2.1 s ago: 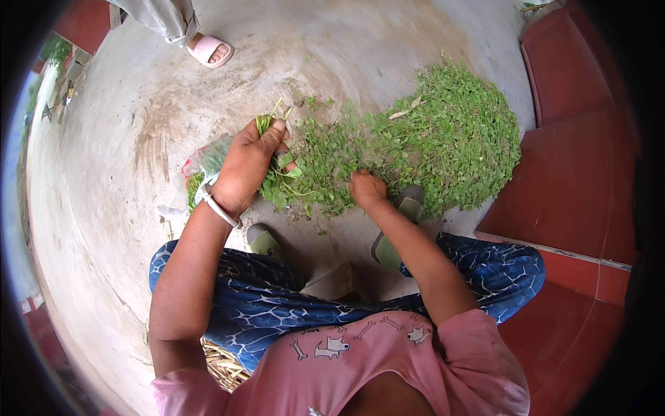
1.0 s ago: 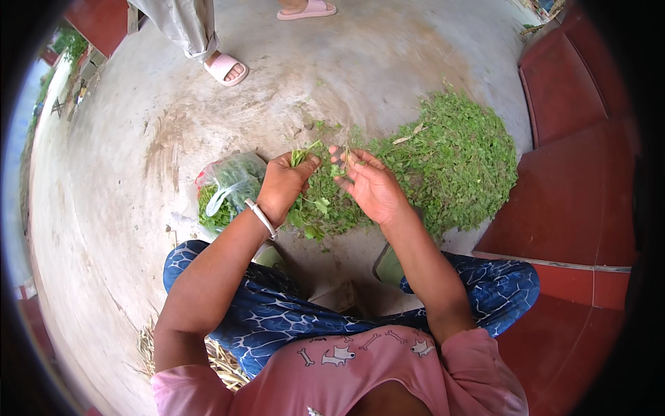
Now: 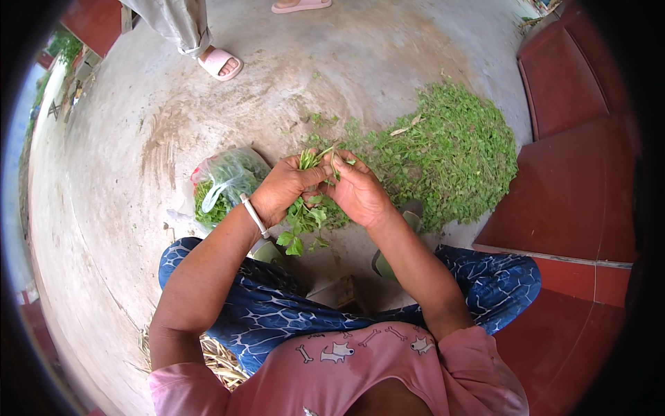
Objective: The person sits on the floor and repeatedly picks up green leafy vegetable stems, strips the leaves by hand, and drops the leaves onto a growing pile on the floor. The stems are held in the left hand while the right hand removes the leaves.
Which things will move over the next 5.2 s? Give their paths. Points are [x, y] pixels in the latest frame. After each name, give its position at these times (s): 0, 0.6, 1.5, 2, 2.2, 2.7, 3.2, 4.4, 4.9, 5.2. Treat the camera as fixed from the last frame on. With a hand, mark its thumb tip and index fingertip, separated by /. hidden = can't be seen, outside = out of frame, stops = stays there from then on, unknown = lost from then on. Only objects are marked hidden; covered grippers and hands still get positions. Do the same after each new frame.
bunch of leafy green stems: [306, 193] [303, 190] [273, 179] [274, 180] [285, 185] [317, 189] [299, 185] [289, 185] [297, 185] [309, 187]
small green sprig: hidden hidden hidden hidden hidden hidden hidden hidden [392, 176] [361, 182]
left hand: [331, 169]/[332, 170] [317, 163]/[321, 164] [282, 141]/[283, 147] [294, 153]/[289, 158] [306, 160]/[305, 164] [329, 176]/[329, 179] [313, 157]/[312, 169] [310, 162]/[303, 168] [314, 163]/[307, 164] [325, 173]/[318, 172]
right hand: [342, 161]/[331, 156] [333, 154]/[326, 154] [374, 197]/[375, 190] [378, 175]/[378, 177] [376, 164]/[375, 164] [340, 206]/[338, 206] [379, 191]/[373, 188] [383, 197]/[386, 189] [390, 171]/[390, 168] [364, 183]/[364, 179]

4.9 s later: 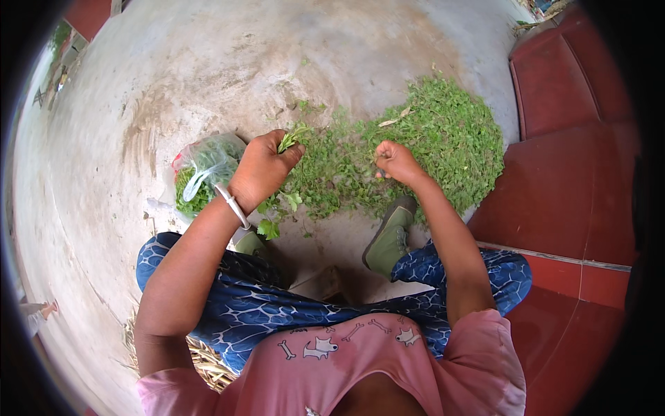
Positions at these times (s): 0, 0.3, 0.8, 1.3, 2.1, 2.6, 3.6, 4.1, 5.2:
bunch of leafy green stems: [283, 172] [294, 175] [297, 189] [301, 189] [267, 159] [264, 161] [271, 169] [281, 168] [252, 156]
small green sprig: [378, 166] [348, 171] [329, 178] hidden hidden hidden hidden hidden hidden
left hand: [301, 149]/[294, 150] [312, 160]/[305, 159] [319, 189]/[306, 188] [309, 189]/[301, 187] [281, 133]/[281, 140] [273, 127]/[273, 139] [293, 134]/[287, 142] [294, 137]/[305, 149] [261, 121]/[267, 134]
right hand: [377, 162]/[376, 158] [351, 172]/[352, 168] [336, 182]/[338, 180] [320, 185]/[320, 182] [367, 171]/[366, 165] [362, 179]/[361, 175] [369, 151]/[368, 151] [324, 142]/[321, 134] [342, 164]/[348, 160]

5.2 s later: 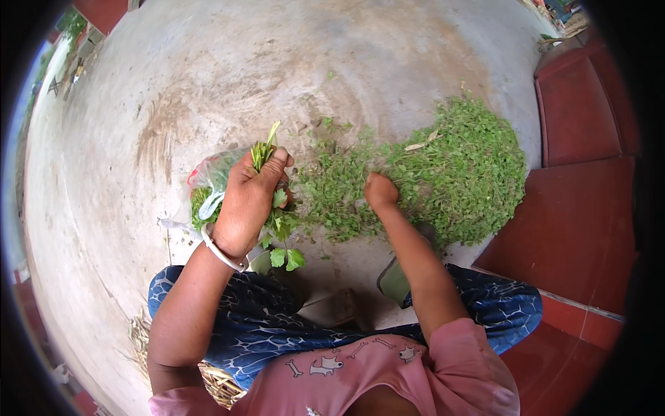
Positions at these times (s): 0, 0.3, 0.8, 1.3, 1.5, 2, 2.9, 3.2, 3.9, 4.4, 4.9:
bunch of leafy green stems: [272, 189] [279, 194] [307, 196] [309, 201] [310, 201] [295, 201] [276, 182] [281, 188] [297, 209] [297, 213] [295, 206]
long branching leafy sprig: hidden hidden hidden hidden hidden hidden hidden hidden [353, 177] [325, 184] [326, 186]
left hand: [283, 152]/[289, 165] [299, 166]/[297, 173] [324, 188]/[324, 185] [312, 197]/[312, 188] [313, 203]/[311, 194] [304, 185]/[298, 187] [287, 149]/[286, 154] [293, 157]/[292, 160] [320, 187]/[320, 188] [320, 180]/[330, 196] [324, 178]/[325, 186]
right hand: [364, 183]/[370, 180] [367, 176]/[370, 176] [330, 194]/[330, 192] [336, 190]/[327, 188] [333, 189]/[326, 188] [319, 191]/[317, 192] [384, 220]/[387, 214] [382, 222]/[381, 219] [367, 183]/[367, 184] [345, 206]/[345, 201] [333, 215]/[334, 206]

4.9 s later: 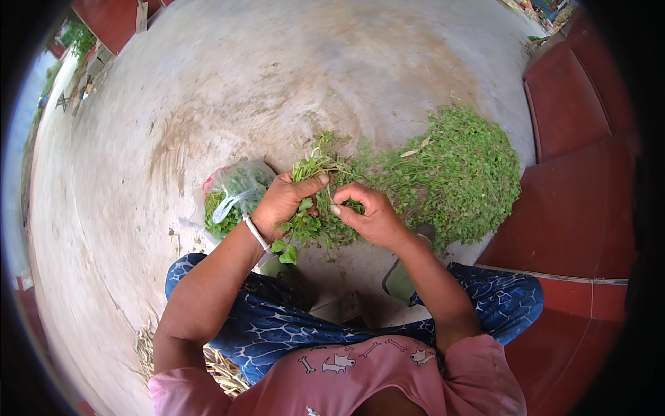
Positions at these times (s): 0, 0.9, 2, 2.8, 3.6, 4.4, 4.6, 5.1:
bunch of leafy green stems: [302, 203] [310, 207] [309, 208] [310, 204] [305, 197] [310, 202] [309, 206] [314, 210]
long branching leafy sprig: [328, 185] [336, 193] [336, 178] [356, 175] stops
left hand: [327, 177]/[328, 185] [330, 195]/[336, 195] [327, 191]/[332, 187] [324, 185]/[328, 181] [324, 185]/[326, 184] [328, 177]/[332, 178] [333, 186]/[338, 186] [334, 206]/[332, 208]
right hand: [336, 210]/[337, 203] [349, 189]/[346, 187] [341, 186]/[339, 188] [368, 175]/[365, 177] [356, 180]/[354, 179] [340, 183]/[344, 185] [347, 180]/[349, 182] [337, 193]/[340, 181]

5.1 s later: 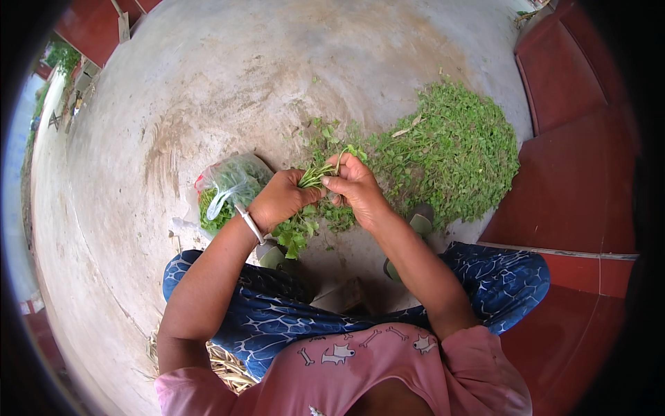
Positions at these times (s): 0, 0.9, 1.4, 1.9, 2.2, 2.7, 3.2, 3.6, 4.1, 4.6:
bunch of leafy green stems: [304, 198] [294, 184] [283, 165] [322, 203] [314, 200] [288, 174] [276, 169] [270, 163] [265, 173] [282, 184]
long branching leafy sprig: [344, 157] [348, 159] [357, 159] [335, 178] hidden hidden hidden hidden hidden hidden
left hand: [323, 191]/[322, 193] [301, 160]/[307, 156] [290, 143]/[293, 144] [323, 210]/[333, 185] [310, 205]/[319, 187] [294, 166]/[290, 160] [282, 146]/[285, 144] [271, 134]/[274, 138] [282, 143]/[272, 144] [298, 159]/[296, 163]
right hand: [326, 178]/[328, 166] [328, 173]/[332, 162] [347, 169]/[340, 166] [332, 194]/[324, 195] [327, 199]/[318, 201] [327, 205]/[321, 195] [407, 174]/[407, 164] [417, 178]/[412, 168] [389, 188]/[381, 177] [377, 187]/[378, 189]

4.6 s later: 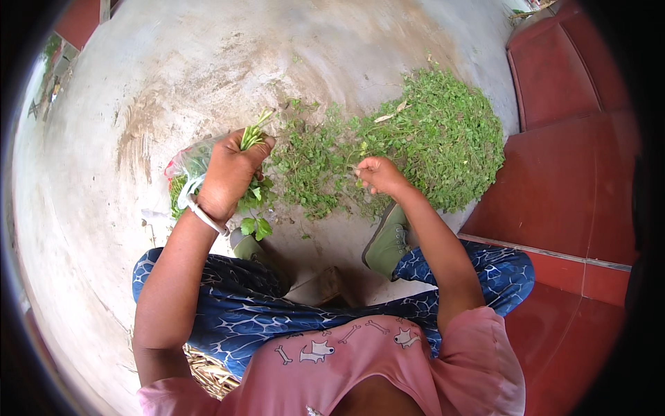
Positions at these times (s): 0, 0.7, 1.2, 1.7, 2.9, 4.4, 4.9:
bunch of leafy green stems: [253, 172] [264, 184] [276, 188] [267, 176] [236, 163] [272, 184] [266, 170]
small yellowish-leaved sprig: [361, 170] [296, 172] [298, 162] [313, 150] hidden hidden hidden
left hand: [271, 144]/[268, 149] [284, 156]/[286, 159] [296, 174]/[295, 177] [279, 155]/[280, 155] [258, 135]/[251, 142] [295, 179]/[289, 179] [283, 159]/[271, 162]
right hand: [355, 174]/[357, 175] [293, 182]/[287, 173] [302, 157]/[302, 159] [312, 152]/[312, 143] [334, 179]/[335, 174] [317, 191]/[314, 187] [341, 161]/[343, 159]

